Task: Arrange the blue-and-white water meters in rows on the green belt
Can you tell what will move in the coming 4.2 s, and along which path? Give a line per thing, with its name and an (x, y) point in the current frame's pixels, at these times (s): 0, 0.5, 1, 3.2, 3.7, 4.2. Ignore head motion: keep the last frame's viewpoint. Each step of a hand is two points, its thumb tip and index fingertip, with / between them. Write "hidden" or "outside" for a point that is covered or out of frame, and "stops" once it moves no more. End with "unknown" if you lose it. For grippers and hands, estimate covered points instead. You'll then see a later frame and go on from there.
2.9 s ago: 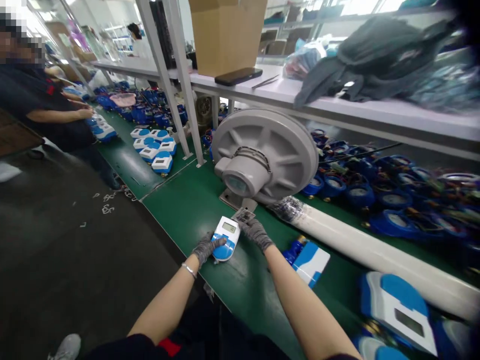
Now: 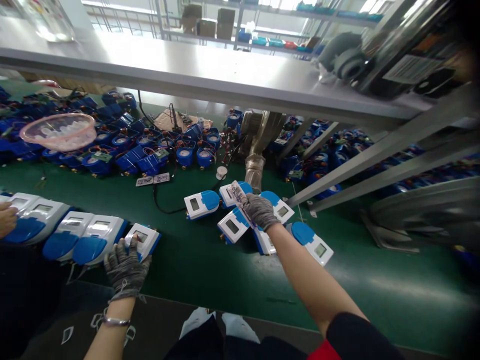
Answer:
blue-and-white water meter: (234, 193) (235, 191) (233, 190) (243, 279) stops
left hand: (148, 252)/(135, 238) (156, 242)/(145, 229) (179, 215)/(174, 203) (244, 282)/(231, 266) (268, 206)/(259, 200) (273, 210)/(289, 202)
right hand: (241, 199)/(244, 198) (224, 195)/(227, 196) (237, 188)/(239, 193) unknown

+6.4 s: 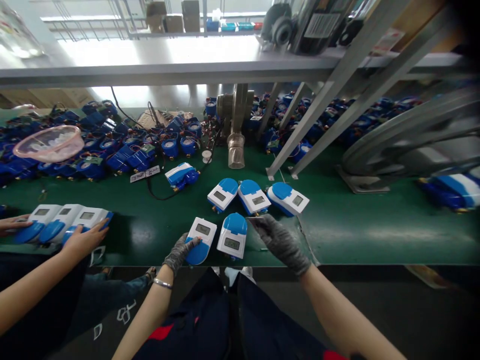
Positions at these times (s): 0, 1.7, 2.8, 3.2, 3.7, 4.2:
blue-and-white water meter: (182, 176) (182, 176) (214, 176) (226, 172) stops
blue-and-white water meter: (223, 194) (223, 194) (223, 194) (223, 194) (223, 194) (234, 203)
blue-and-white water meter: (288, 198) (288, 198) (292, 181) (283, 171) (278, 163) (274, 157)
printed label sheet: (259, 220) (306, 223) (303, 201) hidden hidden hidden
left hand: (200, 237)/(194, 234) (188, 190)/(178, 184) (215, 169)/(212, 173) (226, 165)/(223, 170) (225, 166)/(218, 165) (236, 203)/(225, 192)
right hand: (251, 225)/(242, 219) (302, 203)/(302, 205) (290, 180)/(286, 182) (279, 171)/(276, 170) (277, 171)/(274, 170) unknown

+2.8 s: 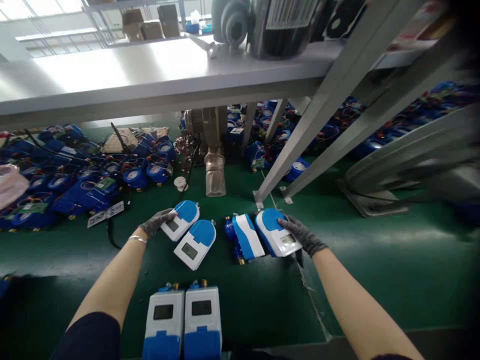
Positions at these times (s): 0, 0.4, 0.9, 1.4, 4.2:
blue-and-white water meter: (180, 220) (196, 213) stops
blue-and-white water meter: (195, 244) (195, 244) (195, 244) (205, 259) (196, 255)
blue-and-white water meter: (245, 237) (245, 237) (245, 237) hidden (241, 256)
blue-and-white water meter: (277, 232) (263, 220) (253, 212) (243, 209) (243, 209)
left hand: (176, 214)/(179, 214) (193, 205)/(193, 208) (190, 208)/(185, 203) (205, 264)/(196, 238) (191, 255)/(197, 249)
right hand: (277, 220)/(273, 218) (262, 208)/(260, 202) (260, 206)/(258, 201) unknown

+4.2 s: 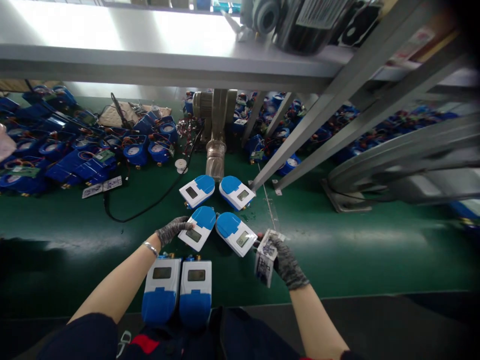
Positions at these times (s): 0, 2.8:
blue-and-white water meter: (197, 227) (89, 290)
left hand: (194, 226)/(198, 223) (94, 290)/(67, 269)

